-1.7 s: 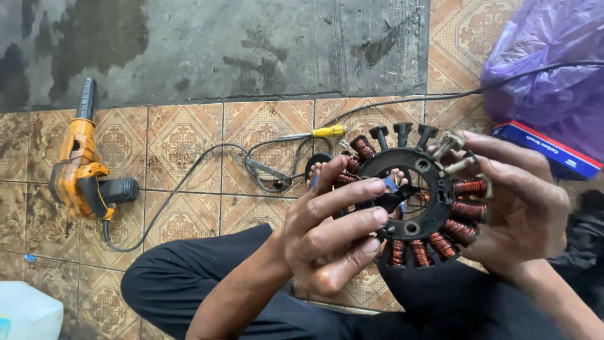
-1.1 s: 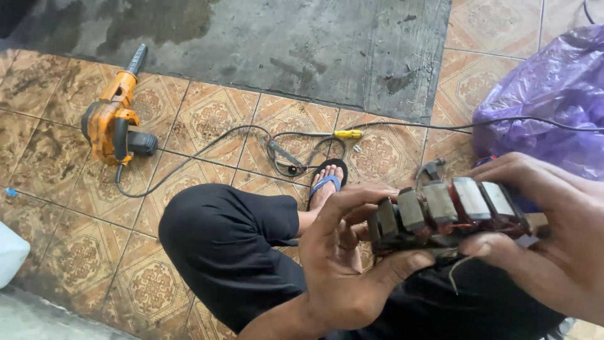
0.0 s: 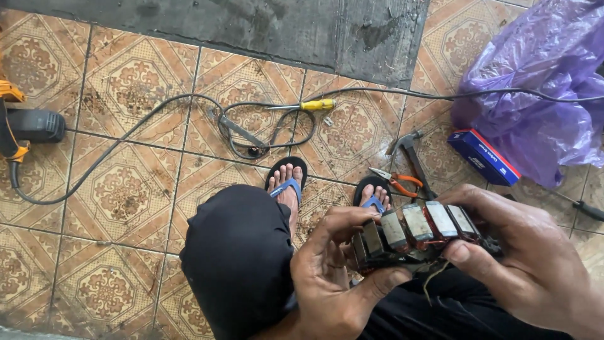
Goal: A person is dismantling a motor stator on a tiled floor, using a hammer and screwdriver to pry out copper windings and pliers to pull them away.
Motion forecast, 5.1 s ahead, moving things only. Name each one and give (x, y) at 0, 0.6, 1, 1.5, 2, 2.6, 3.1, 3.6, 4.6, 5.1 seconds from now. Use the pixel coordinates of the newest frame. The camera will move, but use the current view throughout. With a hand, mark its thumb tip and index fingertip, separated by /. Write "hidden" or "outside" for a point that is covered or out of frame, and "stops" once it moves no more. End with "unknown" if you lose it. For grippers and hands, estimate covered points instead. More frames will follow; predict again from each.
motor stator with copper windings: (421, 236) (421, 234) (422, 236) (426, 231) (424, 227) (418, 230) (421, 255) (431, 257) (439, 258) (430, 260)
left hand: (403, 274)/(373, 219) (402, 267)/(369, 221) (401, 265)/(369, 218) (401, 261)/(370, 214) (402, 259)/(371, 209) (403, 265)/(368, 220) (398, 310)/(405, 305) (412, 313)/(424, 316) (403, 304)/(414, 309) (428, 267)/(397, 301)
right hand: (448, 247)/(437, 222) (447, 248)/(424, 213) (454, 251)/(432, 214) (456, 241)/(432, 212) (464, 235)/(431, 213) (470, 235)/(427, 210) (489, 295)/(434, 228) (491, 288)/(438, 220) unknown

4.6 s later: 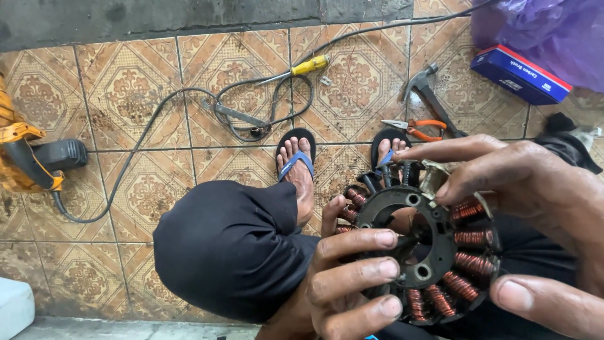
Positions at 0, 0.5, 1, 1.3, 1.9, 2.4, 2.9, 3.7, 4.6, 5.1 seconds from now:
motor stator with copper windings: (417, 242) (415, 240) (414, 240) (415, 248) (416, 251) (415, 249) (409, 244) (394, 218) (383, 220) (363, 226)
left hand: (378, 301)/(387, 309) (422, 243)/(369, 301) (371, 288)/(370, 309) (368, 314)/(378, 317) (383, 308)/(389, 324) (387, 322)/(400, 321) (401, 286)/(395, 314) (366, 250)/(341, 251) (319, 265)/(316, 202) (288, 215)/(330, 165)

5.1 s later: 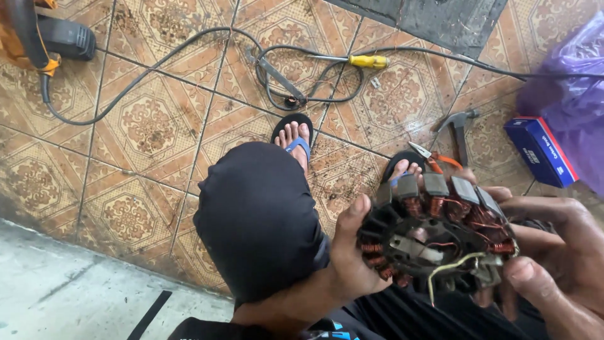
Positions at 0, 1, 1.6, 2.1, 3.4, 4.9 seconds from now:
motor stator with copper windings: (436, 234) (431, 236) (431, 245) (432, 242) (431, 247) (479, 251)
left hand: (360, 197)/(410, 164) (361, 227)/(427, 189) (368, 240)/(465, 208) (368, 232)/(467, 202) (400, 266)/(460, 197) (433, 271)/(486, 185)
right hand: (512, 259)/(499, 212) (508, 261)/(484, 199) (502, 283)/(490, 215) (504, 278)/(488, 212) (483, 241)/(448, 198) (531, 256)/(511, 206)

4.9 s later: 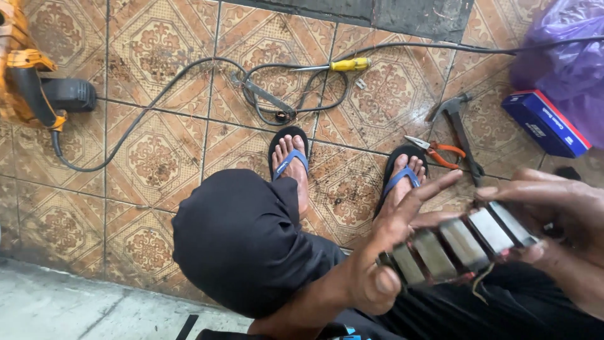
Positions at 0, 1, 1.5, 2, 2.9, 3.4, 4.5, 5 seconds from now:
motor stator with copper windings: (458, 247) (431, 231) (433, 241) (425, 249) (420, 260) (428, 269) (432, 255) (432, 253)
left hand: (390, 279)/(458, 178) (396, 242)/(438, 184) (399, 267)/(392, 230) (366, 260)/(403, 246) (354, 273)/(392, 255) (342, 262)/(402, 238) (380, 284)/(449, 223) (440, 327)/(426, 180)
right hand: (515, 245)/(491, 195) (462, 226)/(462, 201) (472, 256)/(460, 258) (487, 261)/(509, 268) (437, 314)/(429, 300) (426, 333)/(459, 315) (505, 305)/(503, 275) (497, 282)/(466, 200)

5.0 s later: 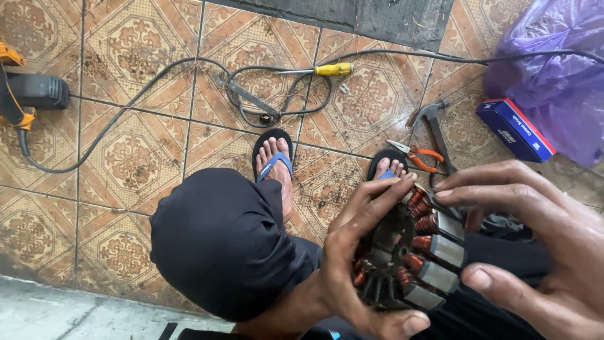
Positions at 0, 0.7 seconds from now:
left hand: (417, 320)/(405, 179) (425, 313)/(380, 220)
right hand: (471, 276)/(442, 198) (474, 271)/(444, 222)

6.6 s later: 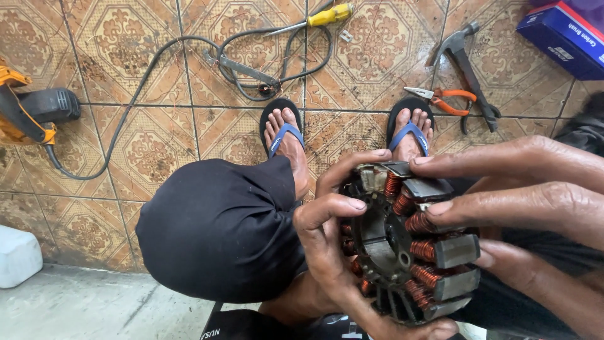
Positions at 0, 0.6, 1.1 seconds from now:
motor stator with copper windings: (408, 242) (367, 153) (350, 105)
left hand: (360, 229)/(353, 214) (408, 177)/(341, 134) (375, 105)/(337, 100)
right hand: outside/(462, 256) (529, 242)/(508, 167) unknown

